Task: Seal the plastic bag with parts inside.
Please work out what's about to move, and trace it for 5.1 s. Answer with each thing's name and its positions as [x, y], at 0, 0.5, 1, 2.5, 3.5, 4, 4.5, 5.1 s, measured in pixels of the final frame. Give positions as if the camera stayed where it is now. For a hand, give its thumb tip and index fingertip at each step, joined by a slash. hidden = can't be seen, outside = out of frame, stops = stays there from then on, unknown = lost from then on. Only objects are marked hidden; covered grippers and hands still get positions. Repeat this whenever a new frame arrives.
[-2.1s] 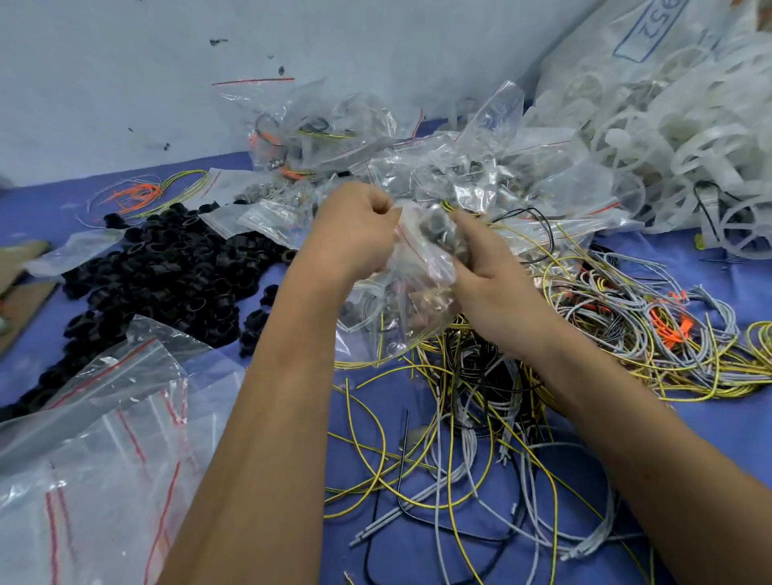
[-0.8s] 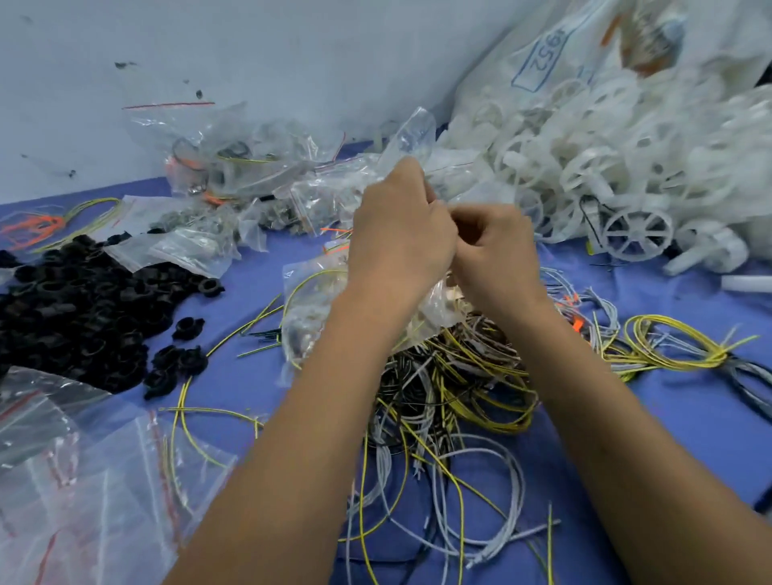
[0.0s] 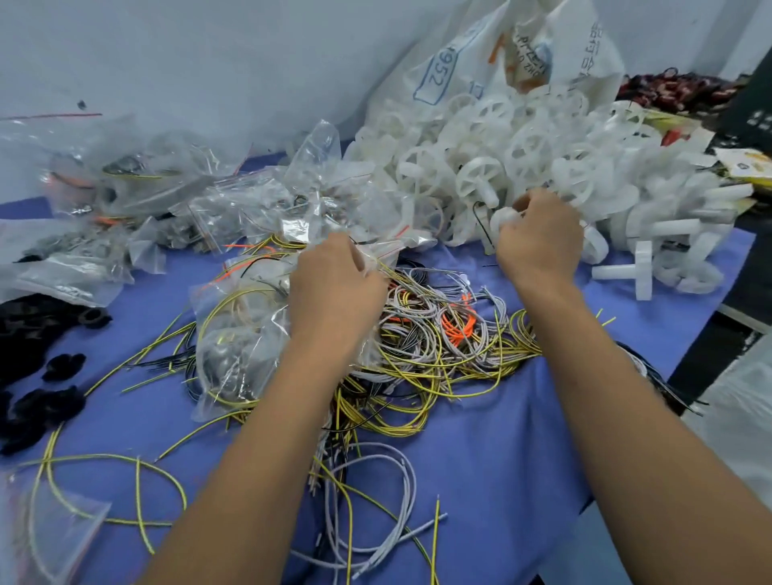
clear zip bag with yellow wire and parts: [256, 332] [193, 300] [186, 358] [167, 376] [165, 366] [165, 366] [165, 366] [188, 352]
white plastic spoked wheel: [508, 226] [207, 249] [234, 281] [168, 372] [156, 341] [156, 341] [156, 341] [158, 373]
white plastic spoked wheel: [641, 270] [641, 270] [641, 270] [641, 270] [641, 270] [604, 270] [371, 226] [162, 313]
small packet of metal parts: [241, 356] [186, 374] hidden hidden [134, 401] [134, 401] [134, 401] hidden
left hand: [366, 267]/[359, 264] [135, 204]/[102, 212] [196, 275]/[188, 281] [176, 289]/[174, 279] [454, 289]/[453, 289] [513, 309]/[517, 312] [257, 286]/[255, 251] [141, 255]/[140, 266]
right hand: [522, 221]/[521, 210] [225, 238]/[233, 234] [253, 253]/[259, 258] [181, 337]/[210, 332] [517, 255]/[513, 247] [608, 276]/[586, 256] [388, 236]/[397, 197] [228, 309]/[231, 277]

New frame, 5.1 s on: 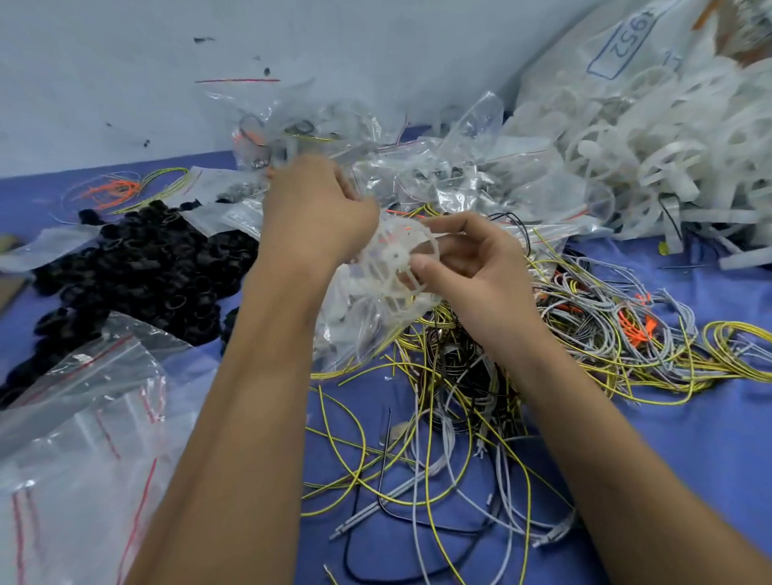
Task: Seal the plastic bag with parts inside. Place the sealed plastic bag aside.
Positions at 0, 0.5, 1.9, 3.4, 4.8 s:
clear zip bag with yellow wire and parts: [362, 299] [361, 304] [368, 284] [388, 338] [389, 354]
white plastic spoked wheel: [341, 311] [342, 310] [348, 311] [358, 385] [355, 381]
white plastic spoked wheel: [398, 253] [405, 271] [366, 268] [376, 335] [374, 335]
small packet of metal parts: hidden hidden [350, 356] [411, 413] [409, 414]
left hand: [354, 202]/[353, 212] [394, 217]/[388, 224] [372, 182]/[388, 202] [320, 259]/[302, 239] [413, 244]/[414, 240]
right hand: [417, 264]/[423, 235] [414, 269]/[438, 260] [456, 218]/[452, 221] [443, 216]/[429, 231] [428, 237]/[429, 243]

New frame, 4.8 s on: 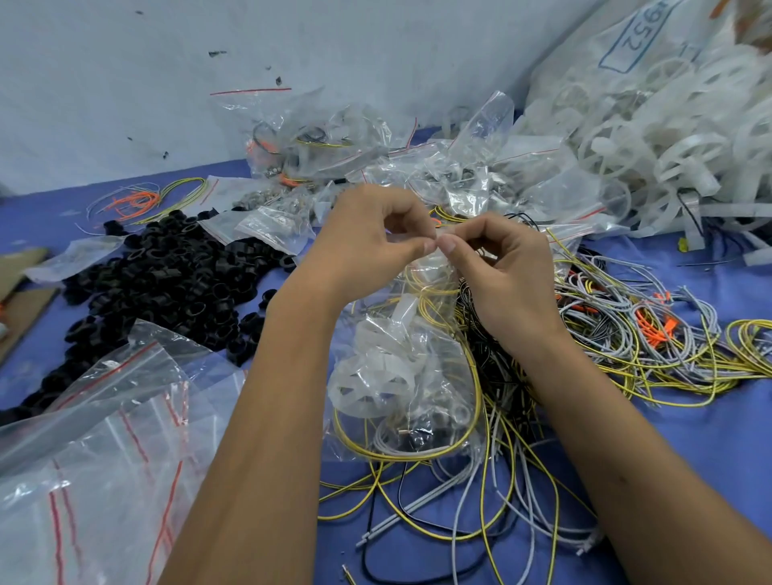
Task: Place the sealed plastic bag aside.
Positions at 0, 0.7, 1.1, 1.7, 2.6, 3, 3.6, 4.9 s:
left hand: [425, 247]/[426, 243] [419, 246]/[415, 242] [393, 252]/[391, 249] [329, 244]/[332, 245] [350, 249]/[353, 248] [367, 252]/[365, 249] [391, 257]/[389, 251] [369, 237]/[360, 249]
right hand: [441, 240]/[442, 246] [431, 246]/[427, 247] [430, 244]/[430, 248] [444, 235]/[447, 239] [441, 242]/[442, 241] [439, 242]/[437, 241] [430, 243]/[427, 242] [439, 228]/[425, 230]

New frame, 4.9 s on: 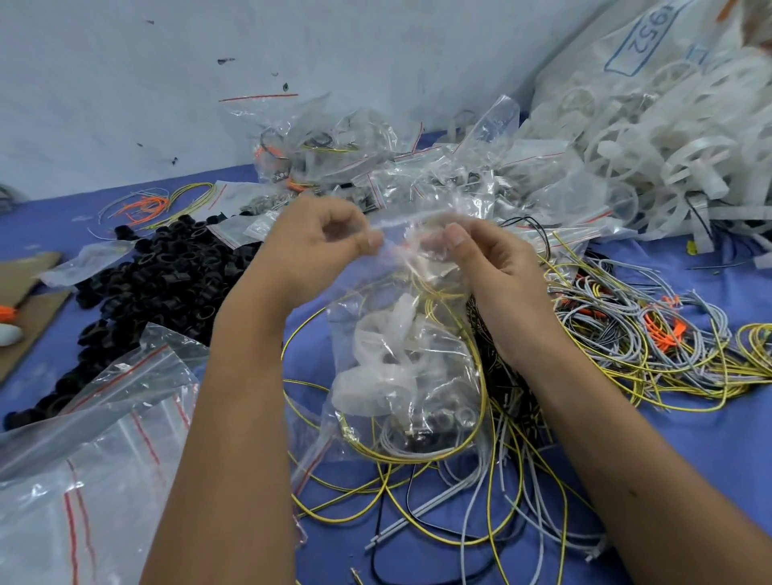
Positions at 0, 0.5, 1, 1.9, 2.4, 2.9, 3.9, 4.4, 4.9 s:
clear zip bag with yellow wire and parts: [404, 347] [365, 298] [375, 182] [328, 129] stops
white plastic spoked wheel: [373, 390] [337, 355] hidden hidden hidden hidden hidden hidden hidden
white plastic spoked wheel: [388, 338] [342, 304] hidden hidden hidden hidden hidden hidden hidden
small packet of metal parts: [432, 419] [399, 354] hidden hidden hidden hidden hidden hidden hidden
empty clear zip bag: hidden hidden hidden hidden hidden [191, 550] [317, 336] [289, 346] [301, 341]
left hand: [376, 241]/[367, 253] [309, 189]/[316, 211] [324, 176]/[331, 204] [300, 268]/[304, 256] [301, 252]/[314, 231] [151, 268]/[176, 248] [369, 243]/[333, 283] [372, 278]/[369, 302] [355, 290]/[356, 301]
right hand: [446, 233]/[431, 235] [402, 308]/[392, 299] [398, 198]/[391, 191] [341, 271]/[334, 277] [334, 315]/[336, 324] [144, 521]/[171, 465] [363, 304]/[388, 317] [381, 305]/[383, 330] [384, 288]/[403, 309]

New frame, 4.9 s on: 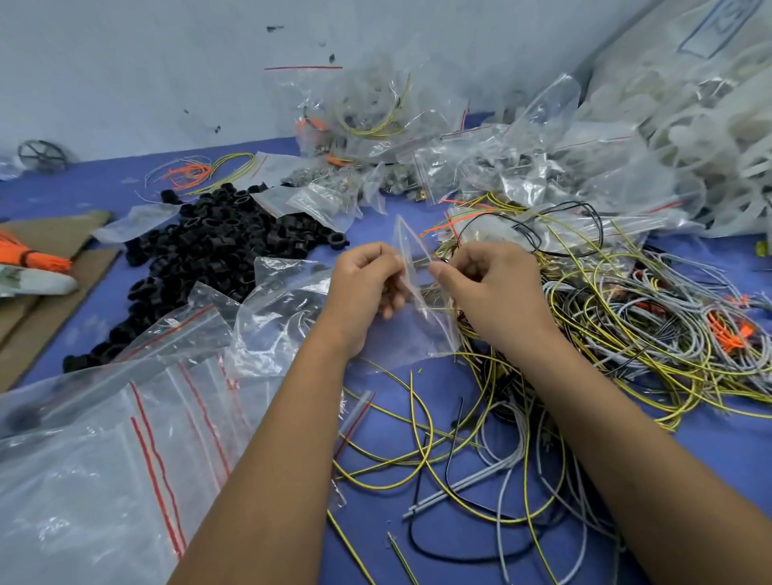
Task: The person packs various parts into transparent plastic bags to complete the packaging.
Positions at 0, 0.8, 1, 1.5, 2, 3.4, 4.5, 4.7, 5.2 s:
empty clear zip bag: [344, 311] [374, 279] [368, 285] [339, 294] [388, 301] [374, 311] [381, 317] [392, 314] [392, 314]
small coil of grey wire: hidden hidden hidden hidden hidden [596, 263] [553, 232] [554, 230] [628, 196]
left hand: [400, 265]/[401, 276] [368, 259]/[357, 261] [370, 252]/[363, 255] [424, 261]/[414, 271] [472, 273]/[459, 286] [455, 278]/[458, 289] [507, 229]/[478, 238] [576, 235]/[524, 222] [555, 258]/[525, 242]
right hand: [430, 265]/[449, 287] [482, 256]/[481, 252] [447, 249]/[464, 246] [566, 277]/[590, 286] [647, 299]/[644, 283] [594, 290]/[590, 255] [573, 215]/[575, 216] [569, 223]/[568, 222] [638, 182]/[620, 205]

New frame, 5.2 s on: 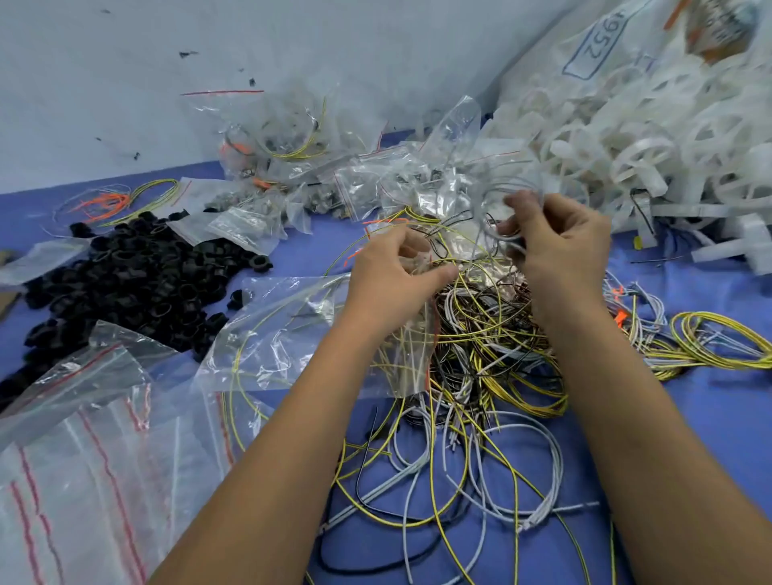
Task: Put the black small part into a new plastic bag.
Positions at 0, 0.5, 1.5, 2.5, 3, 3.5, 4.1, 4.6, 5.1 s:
empty clear zip bag: [311, 335] [311, 335] [311, 335] [248, 345] stops
small coil of grey wire: [507, 207] [445, 239] [430, 246] [484, 230] [476, 185] [407, 259] [390, 247] [367, 272] [403, 263]
left hand: [456, 267]/[429, 254] [379, 216]/[389, 218] [395, 293]/[354, 286] [334, 291]/[330, 301] [321, 286]/[318, 297] [384, 281]/[377, 290] [362, 273]/[368, 285] [335, 248]/[340, 254] [368, 298]/[341, 300]
right hand: [513, 195]/[501, 216] [451, 223]/[442, 240] [444, 242]/[432, 239] [466, 218]/[469, 221] [492, 196]/[489, 204] [434, 236]/[433, 243] [412, 260]/[412, 258] [385, 291]/[386, 300] [423, 258]/[426, 253]

